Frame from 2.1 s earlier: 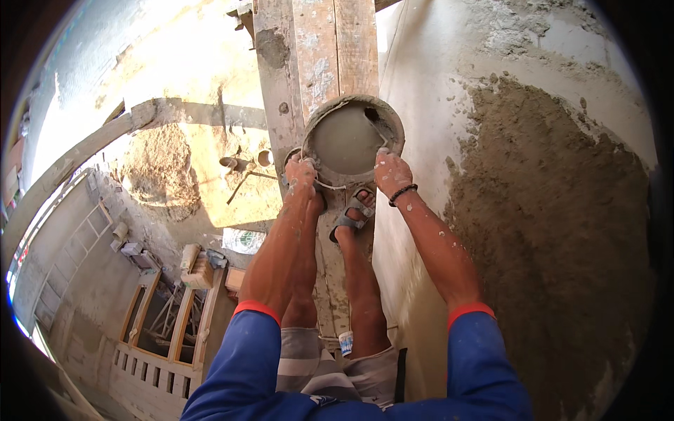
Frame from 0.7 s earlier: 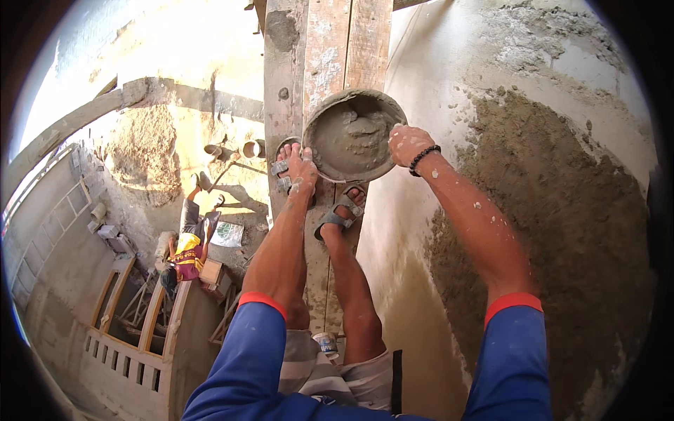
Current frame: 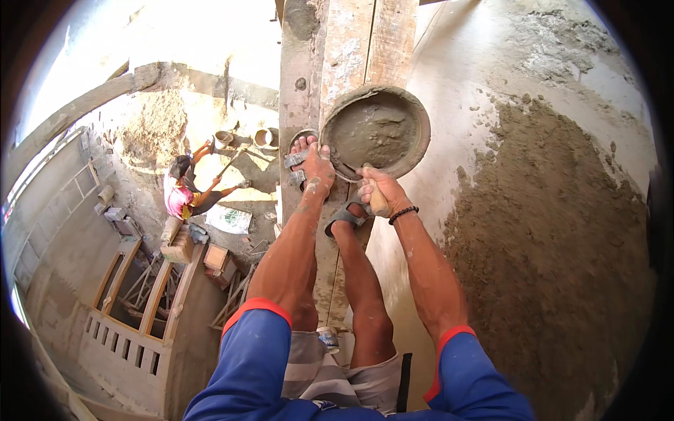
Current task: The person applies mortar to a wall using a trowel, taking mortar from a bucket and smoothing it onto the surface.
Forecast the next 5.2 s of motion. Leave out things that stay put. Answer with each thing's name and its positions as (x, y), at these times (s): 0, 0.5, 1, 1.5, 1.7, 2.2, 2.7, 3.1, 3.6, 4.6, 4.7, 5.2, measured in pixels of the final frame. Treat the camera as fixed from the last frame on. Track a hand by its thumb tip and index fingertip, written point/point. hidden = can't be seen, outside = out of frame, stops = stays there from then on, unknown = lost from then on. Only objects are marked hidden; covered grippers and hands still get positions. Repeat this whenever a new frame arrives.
steel trowel with wooden handle: (371, 163) (388, 159) (371, 143) (397, 170) (409, 135) (379, 144) (374, 163) (403, 120) (402, 180) (391, 182) (397, 182) (373, 158)
round mortar bucket: (375, 133) (373, 133) (361, 135) (370, 137) (377, 137) (372, 137) (369, 136) (377, 142) (378, 144) (377, 141) (381, 142) (375, 141)
left hand: (324, 148)/(313, 139) (323, 145)/(311, 137) (320, 163)/(317, 161) (331, 166)/(327, 162) (333, 164)/(330, 162) (323, 144)/(317, 147) (326, 147)/(321, 148) (335, 163)/(330, 164) (339, 165)/(334, 168) (335, 166)/(329, 168) stops
right hand: (362, 171)/(361, 174) (398, 175)/(389, 173) (373, 169)/(376, 163) (426, 186)/(426, 182) (420, 137)/(421, 137) (392, 162)/(395, 161) (391, 193)/(392, 184) (411, 149)/(413, 148) (401, 187)/(404, 185) (385, 207)/(388, 195) (390, 205)/(394, 194) (379, 195)/(384, 183)

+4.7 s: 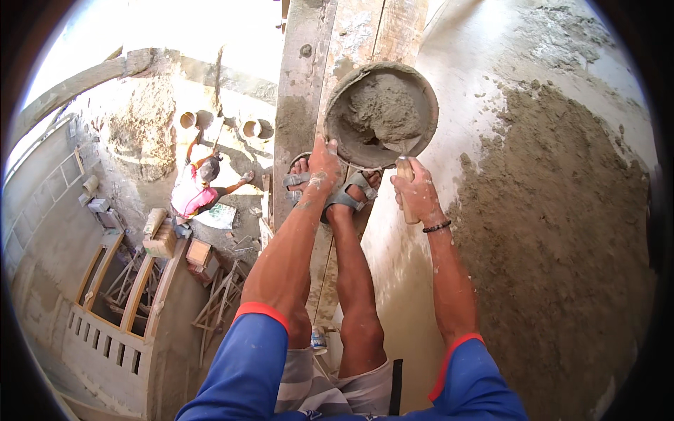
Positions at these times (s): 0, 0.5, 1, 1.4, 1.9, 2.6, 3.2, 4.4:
steel trowel with wooden handle: (402, 154) (375, 127) (372, 142) (399, 121) (364, 138) (359, 136) (366, 160) (388, 119)
round mortar bucket: (381, 116) (375, 114) (375, 112) (376, 127) (356, 128) (355, 127) (361, 130) (363, 130)
left hand: (334, 141)/(326, 144) (329, 140)/(321, 141) (329, 139)/(324, 142) (332, 160)/(323, 162) (316, 162)/(310, 164) (318, 163)/(312, 161) (322, 168)/(316, 160) (315, 148)/(316, 143)
right hand: (395, 179)/(398, 168) (382, 168)/(387, 155) (377, 170)/(379, 164) (414, 141)/(413, 135) (393, 170)/(396, 171) (386, 168)/(384, 164) (368, 182)/(368, 178) (398, 138)/(398, 135)

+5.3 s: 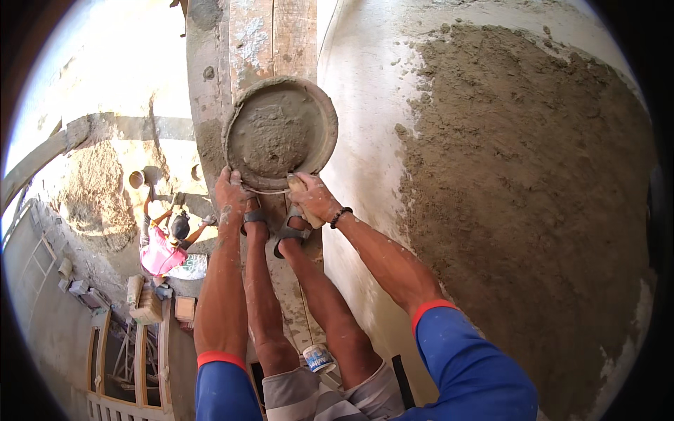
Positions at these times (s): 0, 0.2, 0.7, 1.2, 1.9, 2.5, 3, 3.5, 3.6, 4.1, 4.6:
steel trowel with wooden handle: (286, 172) (293, 172) (298, 140) (293, 145) (291, 176) (304, 167) (336, 159) (315, 138) (305, 141) (282, 163) (293, 156)
round mortar bucket: (280, 134) (281, 134) (275, 133) (282, 137) (284, 152) (283, 156) (270, 160) (257, 154) (255, 153) (256, 153) (260, 154)
left hand: (236, 171)/(238, 169) (238, 171)/(237, 167) (236, 171)/(238, 170) (248, 179)/(245, 178) (255, 198)/(248, 193) (263, 201)/(263, 195) (228, 171)/(224, 168) (210, 156)/(208, 148) (210, 164)/(207, 153) (213, 163)/(209, 152) (218, 180)/(205, 167)
right hand: (292, 193)/(294, 178) (298, 200)/(298, 184) (325, 185)/(323, 159) (305, 179)/(304, 165) (311, 215)/(310, 210) (315, 202)/(316, 197) (363, 191)/(367, 175) (342, 150)/(346, 149) (322, 152)/(326, 151) (297, 184)/(302, 171) (313, 188)/(321, 176)

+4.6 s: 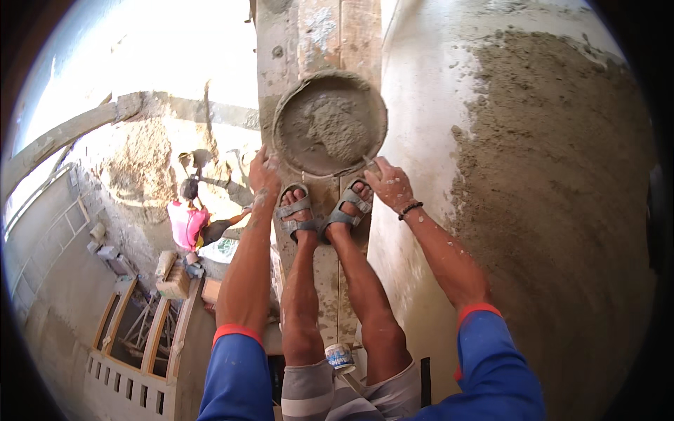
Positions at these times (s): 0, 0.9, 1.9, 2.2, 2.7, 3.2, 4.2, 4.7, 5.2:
steel trowel with wooden handle: (350, 142) hidden (371, 128) (368, 121) (340, 134) (400, 161) (604, 299) (384, 146) (344, 116)
round mortar bucket: (330, 124) (330, 124) (330, 124) (329, 127) (316, 128) (327, 140) (327, 140) (327, 140) (326, 133)
left hand: (273, 158)/(261, 145) (240, 236)/(232, 215) (299, 199)/(292, 194) (293, 158)/(284, 147) (284, 167)/(278, 154) (239, 221)/(232, 209) (275, 238)/(269, 215) (280, 197)/(267, 185) (286, 154)/(279, 148)

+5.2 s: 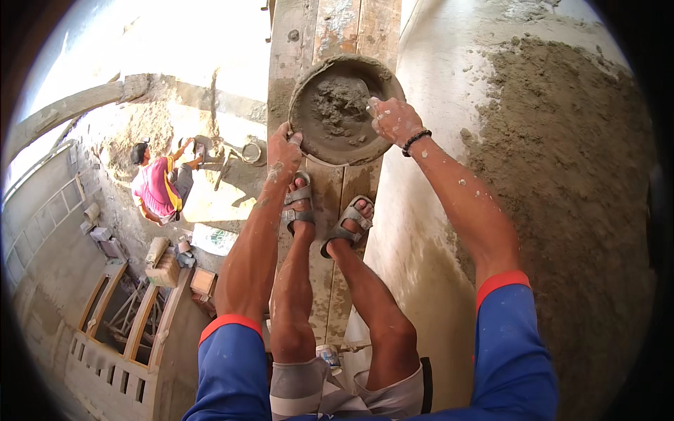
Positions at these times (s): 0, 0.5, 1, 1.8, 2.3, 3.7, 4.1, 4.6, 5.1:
steel trowel with wooden handle: (364, 101) (348, 122) (632, 233) hidden (439, 219) (350, 134) (355, 139) (569, 257) hidden
round mortar bucket: (347, 111) (339, 117) (339, 117) (339, 117) (339, 117) (351, 128) (344, 127) (356, 142) (356, 142)
left hand: (298, 133)/(291, 127) (287, 150)/(276, 136) (242, 229)/(237, 216) (229, 259)/(222, 236) (311, 262)/(310, 248) (315, 168)/(301, 155) (301, 173)/(289, 154) (229, 226)/(224, 211) (231, 226)/(219, 195)
right hand: (378, 118)/(376, 110) (375, 152)/(375, 137) (596, 312)/(621, 280) unknown

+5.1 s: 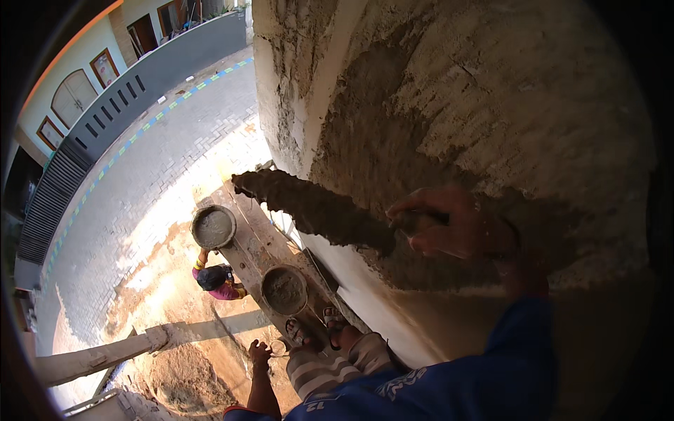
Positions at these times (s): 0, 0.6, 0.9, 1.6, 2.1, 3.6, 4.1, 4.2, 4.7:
steel trowel with wooden handle: (332, 216) (406, 184) (377, 175) (414, 130) (380, 306) (421, 309) (411, 309) (412, 308) (363, 296)
left hand: (265, 342)/(255, 338) (253, 376)/(247, 373) (264, 384)/(257, 380) (260, 388)/(257, 383) (257, 381)/(253, 377) (282, 398)/(273, 394) (282, 394)/(274, 391) (284, 398)/(278, 395) (273, 386)/(268, 382)
right hand: (412, 242)/(397, 214) (435, 212)/(433, 196) (388, 191)/(390, 184) (424, 168)/(431, 154) (473, 309)/(465, 270) (429, 322)/(431, 324) (425, 323)/(425, 316) (426, 322)/(426, 317) (384, 319)/(382, 305)

